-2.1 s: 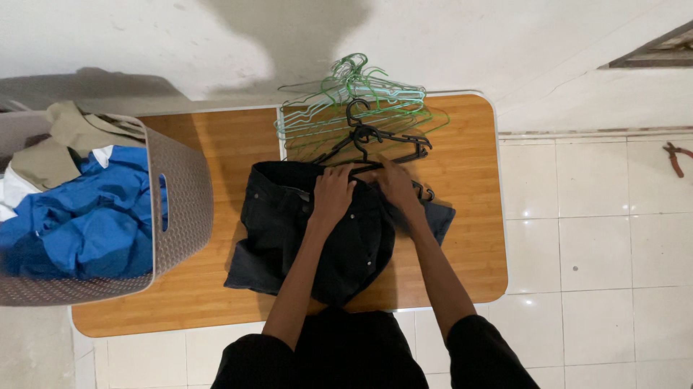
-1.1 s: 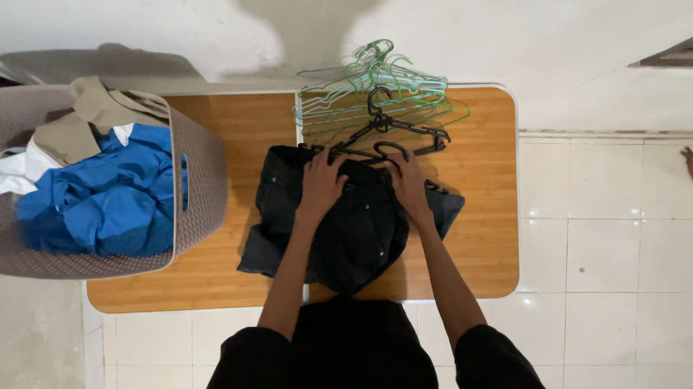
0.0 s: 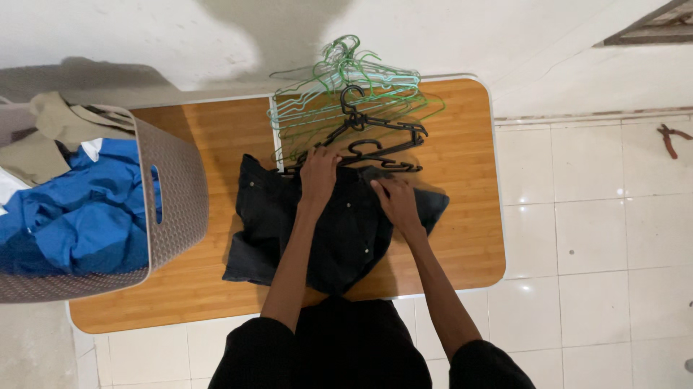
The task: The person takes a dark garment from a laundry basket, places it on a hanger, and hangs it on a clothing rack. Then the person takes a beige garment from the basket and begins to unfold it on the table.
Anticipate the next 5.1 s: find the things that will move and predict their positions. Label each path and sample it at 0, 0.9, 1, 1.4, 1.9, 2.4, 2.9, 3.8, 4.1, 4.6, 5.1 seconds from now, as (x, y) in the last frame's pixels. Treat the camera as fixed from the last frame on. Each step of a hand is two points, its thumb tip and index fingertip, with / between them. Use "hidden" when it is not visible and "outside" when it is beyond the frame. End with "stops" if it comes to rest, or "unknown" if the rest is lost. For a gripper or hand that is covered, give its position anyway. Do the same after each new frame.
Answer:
dark jeans: (330, 225) (332, 217) (333, 218) (335, 219) (335, 219) (347, 214) (349, 206) (346, 214) (355, 211) (365, 208) (365, 206)
black plastic hanger: (355, 161) (359, 156) (359, 155) (360, 144) (354, 124) (356, 116) (359, 128) (345, 136) (348, 136) (380, 145) (404, 139)
black plastic hanger: (363, 137) (368, 137) (367, 138) (367, 142) (392, 148) stops
left hand: (338, 154)/(336, 154) (339, 159)/(340, 154) (341, 158)/(342, 151) (344, 164)/(341, 143) (322, 134)/(318, 113) (298, 151)/(271, 136) (300, 154)/(295, 153) (282, 177)/(291, 171) (314, 197)/(313, 191) (312, 184)/(313, 176) (308, 172)/(311, 165)
right hand: (372, 181)/(377, 181) (379, 147)/(383, 126) (376, 149)/(379, 133) (373, 143)/(377, 132) (378, 124)/(382, 114) (377, 130)/(377, 122) (377, 134)/(380, 126) (348, 165)/(352, 158) (357, 163)/(362, 156) (402, 132)/(409, 139) (428, 121)/(436, 137)

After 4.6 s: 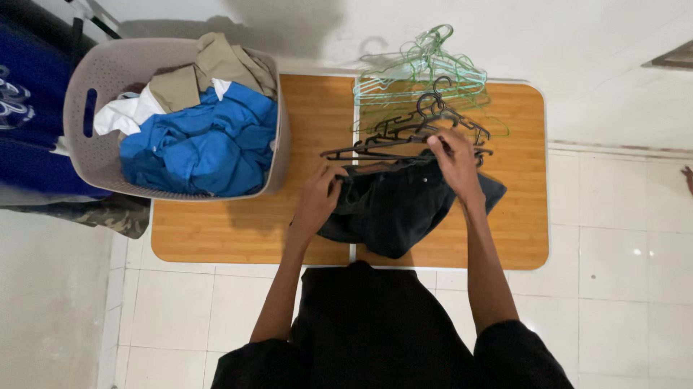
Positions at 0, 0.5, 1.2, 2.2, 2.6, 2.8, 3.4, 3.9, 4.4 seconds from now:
dark jeans: (392, 205) (391, 204) (392, 208) (404, 207) (394, 205) (393, 204) (392, 207) (397, 199) (403, 196)
black plastic hanger: (406, 149) (430, 144) (426, 146) (412, 129) (399, 116) (393, 115) (390, 118) (394, 121) (397, 123)
left hand: (340, 182)/(342, 175) (337, 171)/(340, 164) (335, 177)/(332, 168) (361, 148)/(369, 134) (346, 144)/(348, 136) (343, 143)/(345, 135) stops
right hand: (429, 137)/(434, 144) (453, 128)/(460, 144) (447, 132)/(456, 148) (432, 114)/(435, 113) (422, 145)/(430, 148) (423, 155)/(425, 156) (433, 162)/(443, 175) (460, 144)/(465, 142) (479, 137)/(490, 131)

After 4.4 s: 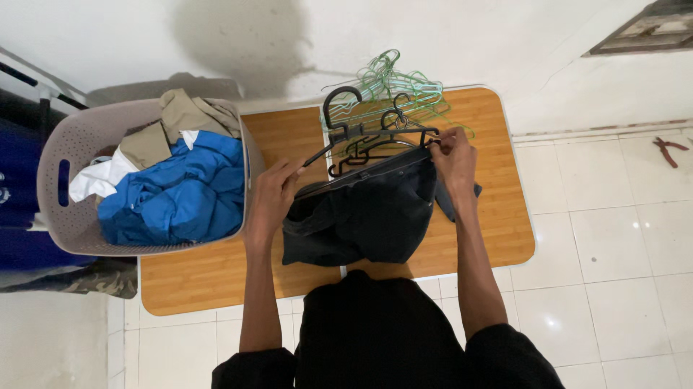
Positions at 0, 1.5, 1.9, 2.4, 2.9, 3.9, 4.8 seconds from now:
black plastic hanger: (353, 143) (365, 144) (361, 144) (353, 145) (352, 146) (361, 132) (367, 123)
left hand: (298, 172)/(301, 159) (313, 167)/(317, 158) (310, 165)/(313, 155) (308, 163)/(305, 158) (304, 163)/(301, 157) (291, 174)/(279, 161) (290, 168)/(284, 175)
right hand: (434, 143)/(442, 137) (434, 145)/(440, 141) (380, 151)/(397, 122) (347, 158)/(379, 122) (379, 150)/(395, 125) (432, 137)/(438, 140) (436, 122)/(443, 117)

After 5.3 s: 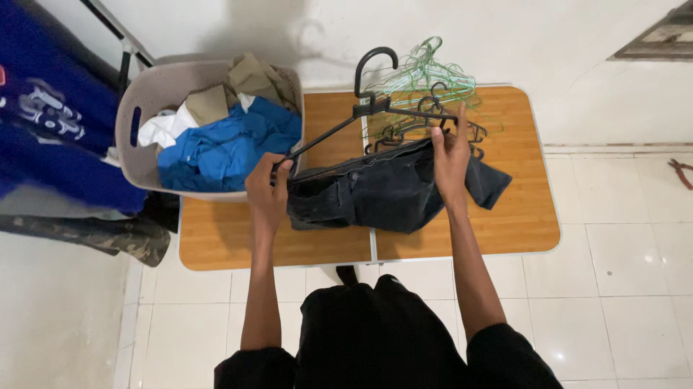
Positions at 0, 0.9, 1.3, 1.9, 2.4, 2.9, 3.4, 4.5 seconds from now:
dark jeans: (374, 192) (340, 216) (289, 250) (98, 337) (2, 382) outside outside outside
black plastic hanger: (374, 119) (332, 149) (258, 176) (30, 254) outside outside outside outside
left hand: (288, 158)/(285, 163) (247, 206)/(249, 208) (172, 241)/(177, 246) outside outside outside outside outside
right hand: (435, 129)/(465, 105) (399, 153)/(430, 125) (340, 169)/(368, 136) (150, 214)/(170, 174) (34, 251)/(57, 201) outside outside outside

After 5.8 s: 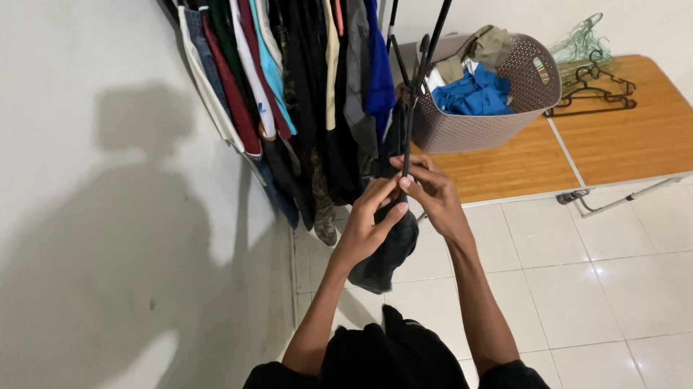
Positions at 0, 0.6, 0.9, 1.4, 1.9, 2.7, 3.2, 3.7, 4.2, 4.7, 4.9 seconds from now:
dark jeans: (390, 232) (422, 196) (425, 142) (432, 111) (438, 84) (422, 52) (423, 27) (410, 42) (409, 44) (395, 3) (395, 3)
black plastic hanger: (409, 113) (452, 50) outside outside outside outside outside outside outside outside hidden
left hand: (407, 206)/(405, 172) (451, 142)/(442, 114) (465, 98)/(450, 70) (462, 53)/(453, 30) (473, 7)/outside outside outside outside outside outside (469, 8)/outside
right hand: (402, 181)/(392, 167) (447, 136)/(442, 109) (460, 109)/(460, 81) (449, 74)/(442, 57) (465, 30)/(460, 2) outside outside outside outside outside (486, 10)/outside

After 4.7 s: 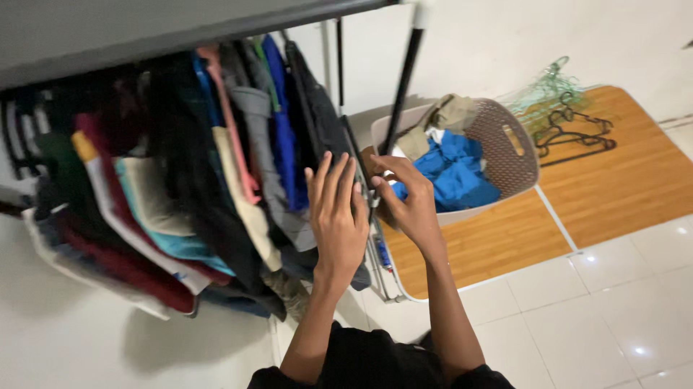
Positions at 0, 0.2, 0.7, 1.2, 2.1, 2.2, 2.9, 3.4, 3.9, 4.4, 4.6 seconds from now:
beige garment: (442, 119) (442, 119) (442, 119) (442, 119) (442, 119) (442, 119) (442, 119) (442, 119) (454, 100) (466, 104) (473, 107)
left hand: (356, 186)/(352, 162) (399, 192)/(397, 168) (489, 194)/(485, 170) (526, 165)/(525, 146) (521, 121)/(520, 107) (515, 122)/(514, 109) (502, 126)/(494, 115) (472, 118)/(465, 108) (458, 114)/(450, 103) (466, 120)/(453, 99) (469, 122)/(460, 98)
right hand: (376, 180)/(374, 157) (422, 186)/(422, 166) (521, 191)/(524, 175) (551, 171)/(551, 157) (552, 121)/(547, 112) (548, 119)/(543, 111) (517, 115)/(511, 110) (480, 98)/(482, 74) (464, 108)/(464, 82) (494, 98)/(488, 88) (510, 97)/(505, 85)

